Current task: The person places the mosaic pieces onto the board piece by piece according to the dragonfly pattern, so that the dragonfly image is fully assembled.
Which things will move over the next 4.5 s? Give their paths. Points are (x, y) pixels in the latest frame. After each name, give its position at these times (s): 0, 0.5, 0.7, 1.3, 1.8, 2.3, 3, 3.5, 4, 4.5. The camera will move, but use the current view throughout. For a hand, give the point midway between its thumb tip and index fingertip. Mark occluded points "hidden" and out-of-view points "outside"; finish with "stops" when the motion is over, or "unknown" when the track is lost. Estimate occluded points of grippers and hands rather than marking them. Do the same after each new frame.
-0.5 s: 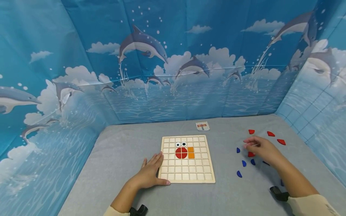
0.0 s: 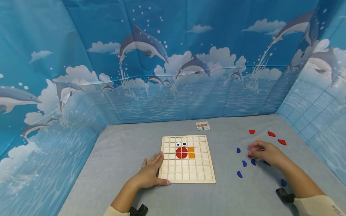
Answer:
red quarter-circle mosaic piece: (250, 155) (251, 154) (251, 154) (251, 152) (240, 147) (223, 146) (207, 147) (200, 149) (197, 149) (197, 150)
right hand: (253, 149) (255, 153) (256, 155) (256, 152) (243, 147) (228, 145) (212, 146) (205, 148) (203, 149) (203, 150)

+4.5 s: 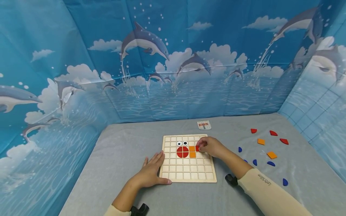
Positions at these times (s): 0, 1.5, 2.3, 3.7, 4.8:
right hand: (203, 149) (209, 137) (239, 124) (260, 131) (261, 131)

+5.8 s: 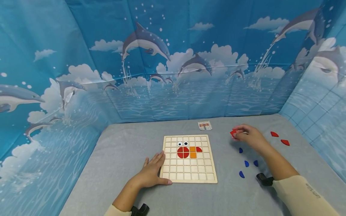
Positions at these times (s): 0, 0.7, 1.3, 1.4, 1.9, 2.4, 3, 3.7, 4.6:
red quarter-circle mosaic piece: (234, 133) (209, 146) (201, 153) (200, 154) stops
right hand: (238, 131) (215, 145) (207, 153) (206, 154) (205, 155) (204, 155) (205, 152) (232, 137) (269, 142)

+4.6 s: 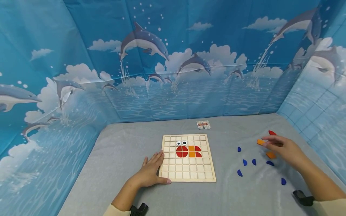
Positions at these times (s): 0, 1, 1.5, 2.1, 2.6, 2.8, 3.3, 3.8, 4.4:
orange square mosaic piece: (271, 155) (270, 155) (271, 155) (262, 147) (241, 142) (231, 143) (206, 146) (188, 149) (175, 154)
right hand: (267, 141) (273, 151) (274, 154) (266, 145) (246, 141) (236, 141) (212, 144) (194, 149) (181, 153)

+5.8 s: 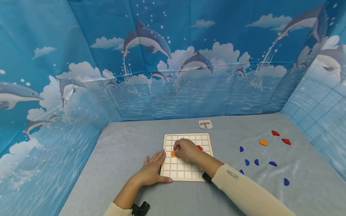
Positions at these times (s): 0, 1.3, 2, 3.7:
right hand: (180, 152) (220, 127) (250, 129) (271, 143)

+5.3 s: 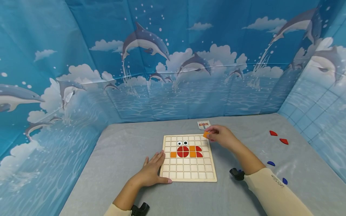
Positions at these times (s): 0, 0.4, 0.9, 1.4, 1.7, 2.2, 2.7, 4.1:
orange square mosaic piece: (206, 134) (190, 138) (178, 144) (173, 147) stops
right hand: (211, 133) (195, 138) (184, 144) (179, 146) (179, 147) (178, 149) (179, 145) (241, 128)

